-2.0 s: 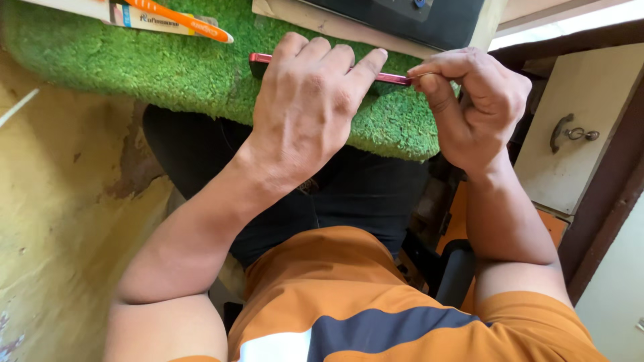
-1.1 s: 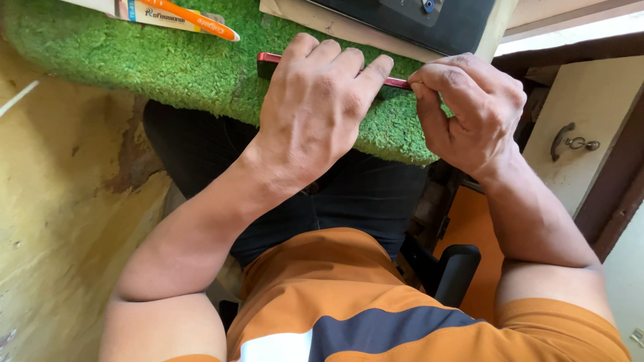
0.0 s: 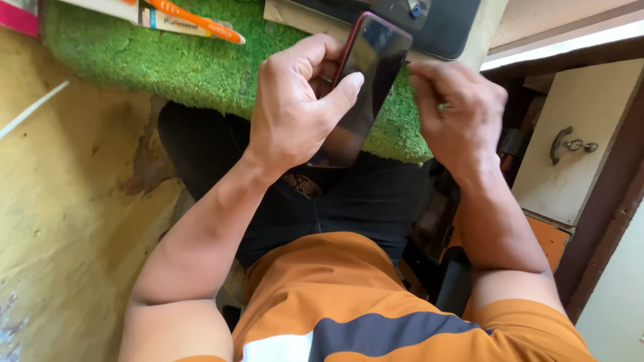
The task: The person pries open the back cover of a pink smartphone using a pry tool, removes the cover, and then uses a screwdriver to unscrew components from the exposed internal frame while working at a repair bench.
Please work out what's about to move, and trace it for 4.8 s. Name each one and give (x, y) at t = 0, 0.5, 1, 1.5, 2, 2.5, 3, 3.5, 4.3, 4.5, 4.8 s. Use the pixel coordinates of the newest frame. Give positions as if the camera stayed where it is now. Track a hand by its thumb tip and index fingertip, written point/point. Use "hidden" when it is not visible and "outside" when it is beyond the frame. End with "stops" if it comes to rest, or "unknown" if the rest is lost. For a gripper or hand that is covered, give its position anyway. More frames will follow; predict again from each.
pink smartphone: (360, 90) (394, 94) (395, 90) (384, 83) (383, 74) (378, 78) (398, 63) (415, 62) (381, 73) (375, 75) (370, 73)
small SIM tray: (408, 63) hidden hidden hidden hidden hidden hidden (377, 91) stops
left hand: (362, 75)/(362, 60) (353, 67)/(374, 60) (352, 63)/(371, 61) (344, 56)/(350, 59) (338, 50)/(342, 51) (338, 63)/(336, 65) (326, 59)/(319, 68) outside/(297, 11) (355, 37)/outside (346, 37)/(354, 3) (335, 37)/(346, 9)
right hand: (411, 80)/(416, 65) (364, 151)/(432, 59) (363, 146)/(435, 57) (354, 132)/(431, 61) (355, 125)/(431, 47) (355, 134)/(423, 47) (370, 119)/(439, 31) (387, 117)/(455, 33) (361, 138)/(402, 37) (347, 139)/(402, 38) (340, 140)/(402, 39)

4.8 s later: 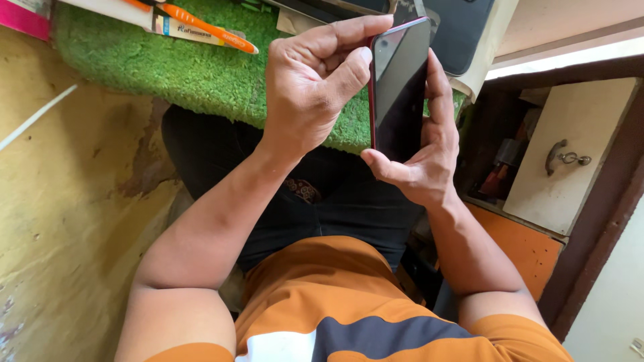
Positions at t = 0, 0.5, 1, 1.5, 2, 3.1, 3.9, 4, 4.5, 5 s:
pink smartphone: (399, 90) (401, 95) (402, 95) (403, 95) (431, 86) (346, 102) (349, 108) (351, 111) (356, 118) (375, 129)
left hand: (368, 56)/(380, 29) (366, 61)/(382, 37) (367, 65)/(380, 41) (371, 65)/(381, 39) (399, 130)/(420, 86) (366, 95)/(308, 51) (389, 97)/(328, 30) (385, 89)/(336, 34) (378, 85)/(353, 36) (392, 108)/(384, 61)
right hand: (364, 155)/(431, 58) (364, 158)/(433, 64) (363, 148)/(442, 69) (366, 146)/(447, 70) (432, 103)/(446, 71) (361, 185)/(375, 130) (374, 149)/(368, 129) (373, 149)/(368, 123) (369, 153)/(368, 113) (394, 128)/(397, 90)

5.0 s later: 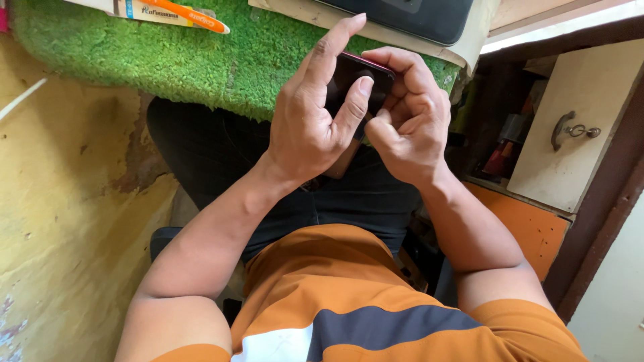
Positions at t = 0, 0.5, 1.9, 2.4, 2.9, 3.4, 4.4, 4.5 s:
pink smartphone: (350, 106) (351, 113) (324, 94) (309, 87) (313, 74) (158, 88) (289, 75) (286, 76)
flat metal pry tool with label: (161, 13) (161, 13) (161, 13) (161, 13) (161, 13) (161, 13) (383, 83) (387, 85)
left hand: (366, 80)/(351, 26) (371, 87)/(358, 29) (345, 73)/(309, 2) (324, 55)/(298, 10) (352, 86)/outside (225, 109)/(89, 66) (321, 73)/(293, 53) (315, 76)/(287, 51)
right hand: (373, 103)/(373, 60) (392, 105)/(379, 61) (356, 126)/(345, 82) (345, 139)/(335, 109) (349, 124)/(347, 86) (205, 53)/(178, 33) (401, 90)/(412, 74) (400, 90)/(414, 76)

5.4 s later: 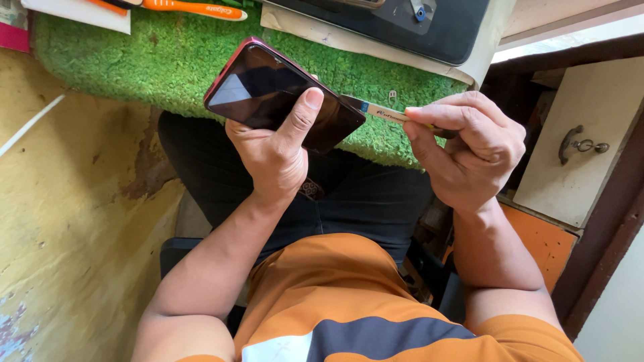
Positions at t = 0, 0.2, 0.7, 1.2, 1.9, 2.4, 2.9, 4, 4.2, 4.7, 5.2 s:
pink smartphone: (285, 97) (285, 96) (280, 99) (298, 110) (305, 127) (258, 101) (312, 109) (331, 98) (334, 94) (339, 56) (372, 58)
flat metal pry tool with label: (390, 115) (390, 114) (384, 125) (380, 167) (371, 68) (341, 60) hidden (283, 50) stops
small blade with blue handle: (419, 9) (419, 9) (419, 9) (419, 9) (419, 9) (419, 9) (419, 9) (423, 39) (390, 58) (391, 48) (411, 16)
left hand: (316, 99)/(293, 90) (316, 98)/(295, 93) (313, 96)/(299, 95) (327, 122)/(305, 104) (275, 77)/(355, 63) (198, 57)/(279, 44) (308, 137)/(326, 58) (303, 136)/(295, 64) (310, 131)/(309, 61) (332, 30)/outside (387, 59)/outside
right hand: (404, 116)/(417, 107) (404, 116)/(415, 108) (396, 127)/(405, 122) (367, 156)/(375, 146) (369, 93)/(386, 68) (345, 74)/(353, 49) unknown

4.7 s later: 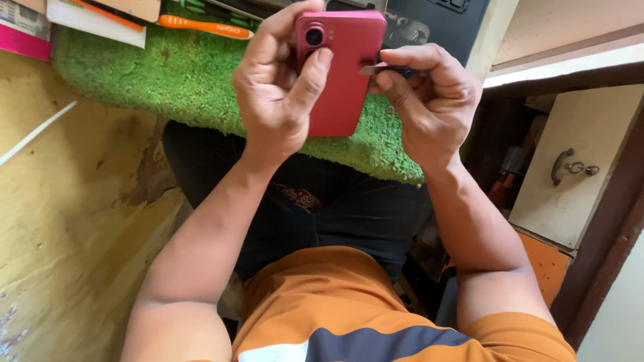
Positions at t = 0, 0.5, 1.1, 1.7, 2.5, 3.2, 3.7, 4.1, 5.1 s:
pink smartphone: (337, 75) (366, 78) (368, 81) (363, 82) (350, 75) (323, 93) (323, 88) (320, 95) (308, 94)
small blade with blue handle: (385, 70) (402, 43) (408, 43) (423, 44) (386, 86) (386, 140) (417, 122) (391, 131) (387, 136)
left hand: (330, 52)/(312, 7) (381, 80)/(353, 26) (381, 80)/(356, 31) (380, 77)/(352, 34) (361, 61)/(334, 32) (306, 53)/(296, 44) (283, 61)/(277, 47) (296, 67)/(288, 58) (275, 59)/(279, 42)
right hand: (387, 69)/(394, 51) (415, 46)/(423, 32) (419, 45)/(417, 41) (433, 39)/(430, 41) (392, 84)/(394, 85) (396, 140)/(393, 135) (419, 133)/(422, 127) (403, 133)/(405, 126) (396, 136)/(396, 130)

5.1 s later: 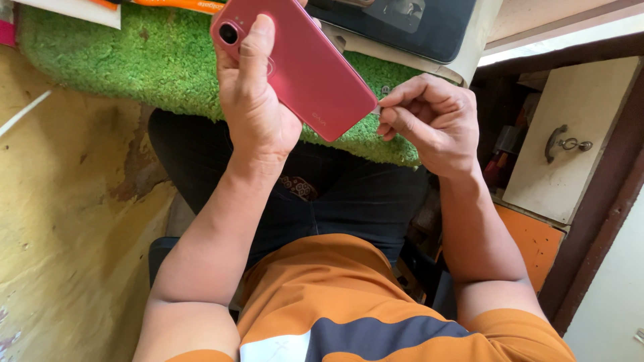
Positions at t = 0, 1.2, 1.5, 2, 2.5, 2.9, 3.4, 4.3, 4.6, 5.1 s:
pink smartphone: (297, 65) (271, 92) (305, 111) (303, 117) (309, 118) (326, 124) (284, 97) (291, 94) (294, 94) (321, 103)
small blade with blue handle: (379, 109) (343, 132) (334, 149) (338, 157) (340, 159) (330, 167) (355, 88) (357, 88) (357, 88) hidden
left hand: (260, 27)/(263, 9) (180, 114)/(239, 47) (236, 142)/(280, 72) (246, 155)/(281, 78) (256, 141)/(293, 81) (282, 143)/(314, 88) (175, 77)/(276, 29) (191, 82)/(277, 25) (193, 87)/(279, 24) (215, 77)/(307, 47)
right hand: (389, 109)/(389, 103) (345, 136)/(349, 132) (338, 151)/(345, 150) (335, 162)/(343, 160) (338, 161)/(343, 163) (336, 171)/(344, 171) (367, 91)/(367, 86) (326, 159)/(356, 102) (331, 163)/(364, 103) (338, 144)/(366, 94)

